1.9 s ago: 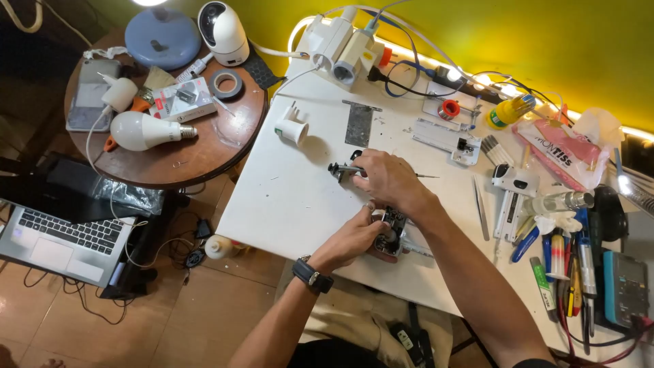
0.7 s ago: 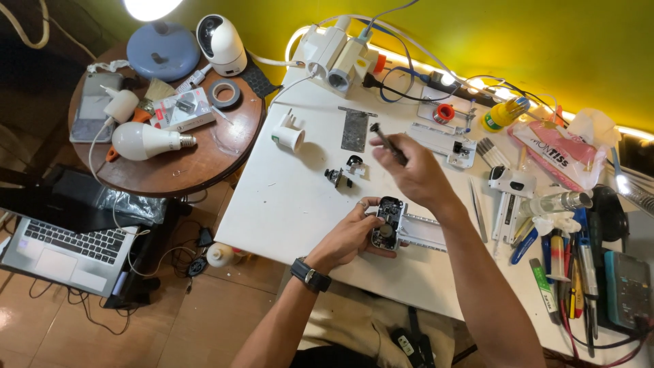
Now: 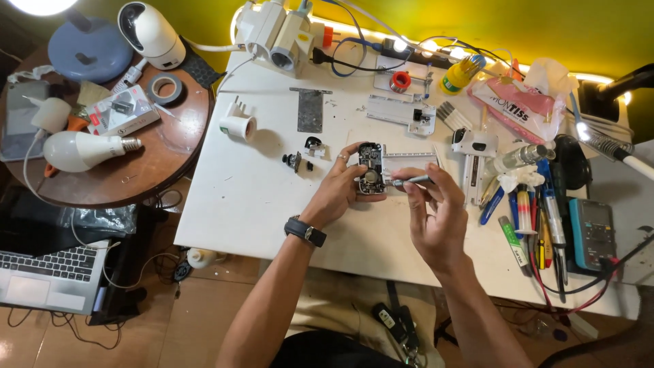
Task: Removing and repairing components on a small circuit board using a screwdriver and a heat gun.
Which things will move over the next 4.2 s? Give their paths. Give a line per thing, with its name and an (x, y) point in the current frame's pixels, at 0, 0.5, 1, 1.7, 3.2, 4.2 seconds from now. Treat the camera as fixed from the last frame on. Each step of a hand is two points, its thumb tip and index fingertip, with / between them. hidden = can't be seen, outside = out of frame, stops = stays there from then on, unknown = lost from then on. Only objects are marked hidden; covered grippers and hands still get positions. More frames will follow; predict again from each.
silver precision screwdriver: (411, 181) (411, 181) (410, 185) (389, 195) (385, 191) (382, 188)
right hand: (411, 184)/(434, 159) (410, 186)/(431, 162) (410, 188)/(427, 167) (381, 200)/(391, 191) (373, 195)/(386, 187) (367, 199)/(378, 180)

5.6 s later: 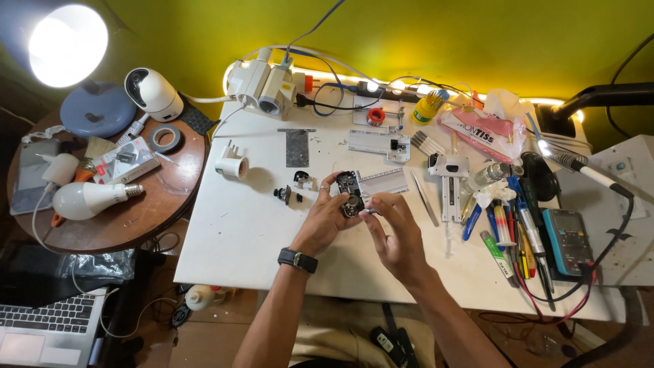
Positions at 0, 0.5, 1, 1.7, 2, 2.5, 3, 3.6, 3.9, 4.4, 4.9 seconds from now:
silver precision screwdriver: (371, 211) (367, 211) (402, 191) (396, 202) (395, 200) (394, 200) (388, 201) (387, 191) (401, 176) (362, 143) (357, 136)
left hand: (343, 198)/(338, 177) (346, 195)/(341, 173) (347, 196)/(343, 173) (346, 195)/(340, 176) (345, 194)/(340, 174) (345, 195)/(341, 175) (347, 193)/(341, 173) (346, 193)/(340, 173) (347, 195)/(343, 174) (348, 198)/(345, 174) (340, 179)/(324, 147)
right hand: (363, 217)/(369, 198) (357, 218)/(367, 193) (401, 197)/(436, 161) (400, 191)/(395, 184) (402, 195)/(402, 191) (401, 196)/(400, 191) (381, 202)/(391, 182) (384, 199)/(412, 158) (404, 175)/(452, 149) (363, 137)/(390, 137) (371, 129)/(393, 130)

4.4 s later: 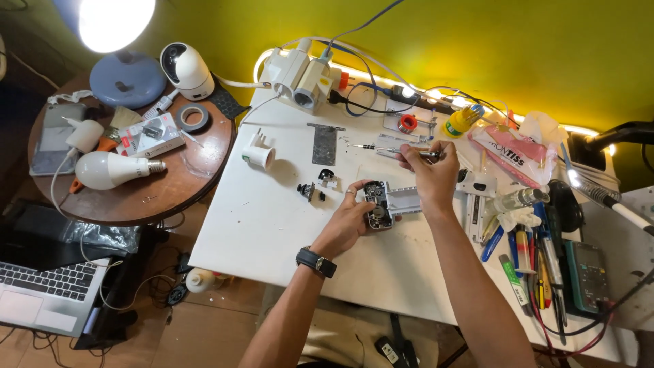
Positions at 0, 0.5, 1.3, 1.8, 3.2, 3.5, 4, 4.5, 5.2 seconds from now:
silver precision screwdriver: (401, 151) (390, 141) (386, 135) (397, 136) (459, 223) stops
small black circuit board: (377, 204) (377, 192) (367, 175) (368, 178) (369, 206) (369, 206) (368, 206) (373, 205) (383, 205)
white plastic housing with slide rail: (396, 201) (396, 198) (388, 176) (389, 179) (391, 199) (396, 199) (391, 200) (390, 200) (383, 205)
left hand: (376, 205)/(375, 180) (372, 184)/(358, 149) (366, 171)/(344, 136) (369, 177)/(360, 147) (363, 204)/(363, 168) (360, 208)/(362, 172) (352, 206)/(356, 178) (352, 203)/(356, 172) (361, 200)/(363, 167)
right hand: (401, 144)/(428, 149) (409, 138)/(432, 142) (403, 133)/(426, 132) (419, 133)/(442, 133) (371, 229)/(374, 220) (358, 229)/(371, 221) (359, 229)/(372, 222) (366, 225)/(376, 220) (382, 222)/(388, 215)

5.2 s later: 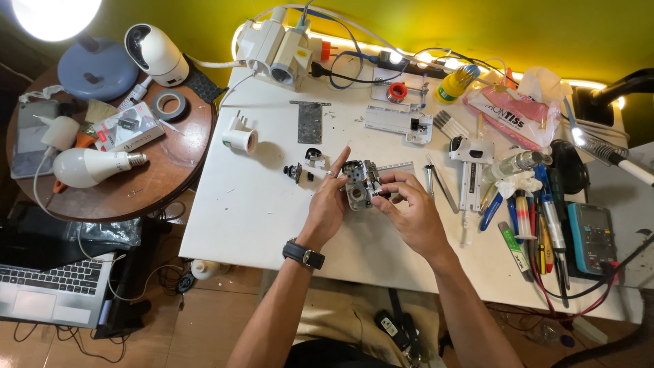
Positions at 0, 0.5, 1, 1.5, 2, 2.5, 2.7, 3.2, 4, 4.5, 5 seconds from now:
small black circuit board: (372, 182) (376, 179) (373, 180) (373, 181) (370, 182) (374, 181) (380, 179) (399, 170) (445, 184) (482, 182) (486, 184)
white plastic housing with slide rail: (371, 182) (369, 180) (370, 179) (371, 179) (378, 178) (372, 177) (372, 177) (378, 175) (385, 183) (410, 170) (410, 170)
left hand: (347, 178)/(348, 144) (345, 174)/(351, 153) (352, 171)/(355, 151) (351, 174)/(360, 162) (350, 176)/(362, 167) (353, 178)/(363, 172) (359, 180)/(367, 171) (360, 172)/(368, 165) (358, 183)/(343, 182) (423, 201)/(414, 171) (471, 222)/(466, 195)
right hand: (370, 200)/(378, 192) (379, 196)/(385, 190) (378, 197)/(383, 188) (376, 203)/(383, 193) (363, 202)/(373, 194) (371, 200)/(378, 194) (377, 195)/(384, 190) (398, 186)/(389, 178) (472, 204)/(444, 188) (493, 214)/(478, 197) (501, 216)/(490, 199)

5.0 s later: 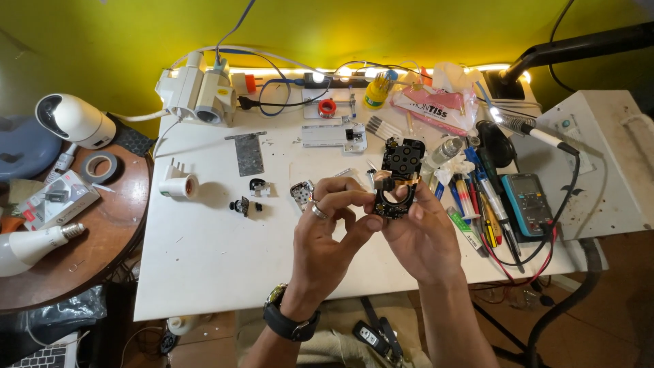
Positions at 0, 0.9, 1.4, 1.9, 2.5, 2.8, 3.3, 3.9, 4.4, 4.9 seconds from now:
small black circuit board: (399, 179) (361, 202) (362, 211) (357, 216) (360, 216) (361, 216) (361, 216) (355, 214) (356, 217) (355, 222)
left hand: (381, 219)/(372, 195) (341, 226)/(335, 195) (346, 239)/(341, 211) (342, 241)/(335, 213) (340, 239)/(335, 212) (341, 240)/(336, 211) (340, 240)/(335, 211) (313, 197)/(324, 185) (327, 200)/(330, 192) (341, 207)/(339, 196)
right hand: (416, 206)/(406, 192) (388, 224)/(370, 210) (391, 235)/(370, 216) (388, 238)/(367, 220) (387, 243)/(369, 222) (385, 243)/(369, 221) (386, 244)/(368, 220) (387, 235)/(366, 220) (387, 237)/(369, 227) (365, 248)/(364, 224)

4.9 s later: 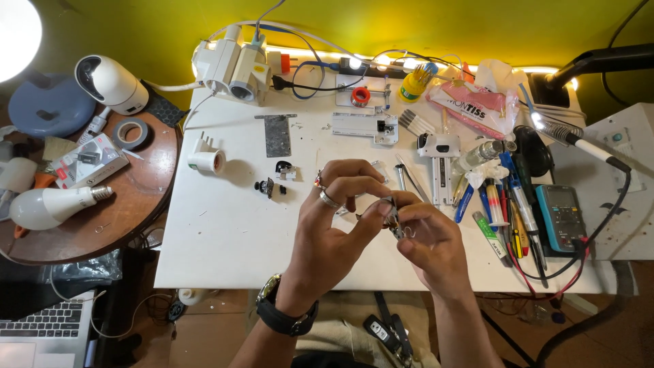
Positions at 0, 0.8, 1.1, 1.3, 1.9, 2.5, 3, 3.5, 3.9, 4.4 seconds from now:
small black circuit board: (393, 217) (386, 217) (393, 210) (395, 212) (384, 217) (386, 222) (383, 226) (379, 225) stops
left hand: (387, 200)/(387, 188) (368, 195)/(372, 194) (370, 199)/(374, 192) (372, 202)/(374, 175) (360, 194)/(367, 184) (359, 202)/(367, 187) (358, 207)/(361, 193) (353, 205)/(358, 193) (351, 205)/(355, 193) (347, 200)/(355, 183)
right hand: (397, 245)/(397, 220) (391, 248)/(388, 222) (378, 246)/(410, 203) (377, 246)/(421, 189) (371, 262)/(404, 190) (373, 272)/(407, 195) (379, 279)/(399, 198) (372, 283)/(399, 197) (376, 277)/(397, 198) (374, 272)/(396, 199)

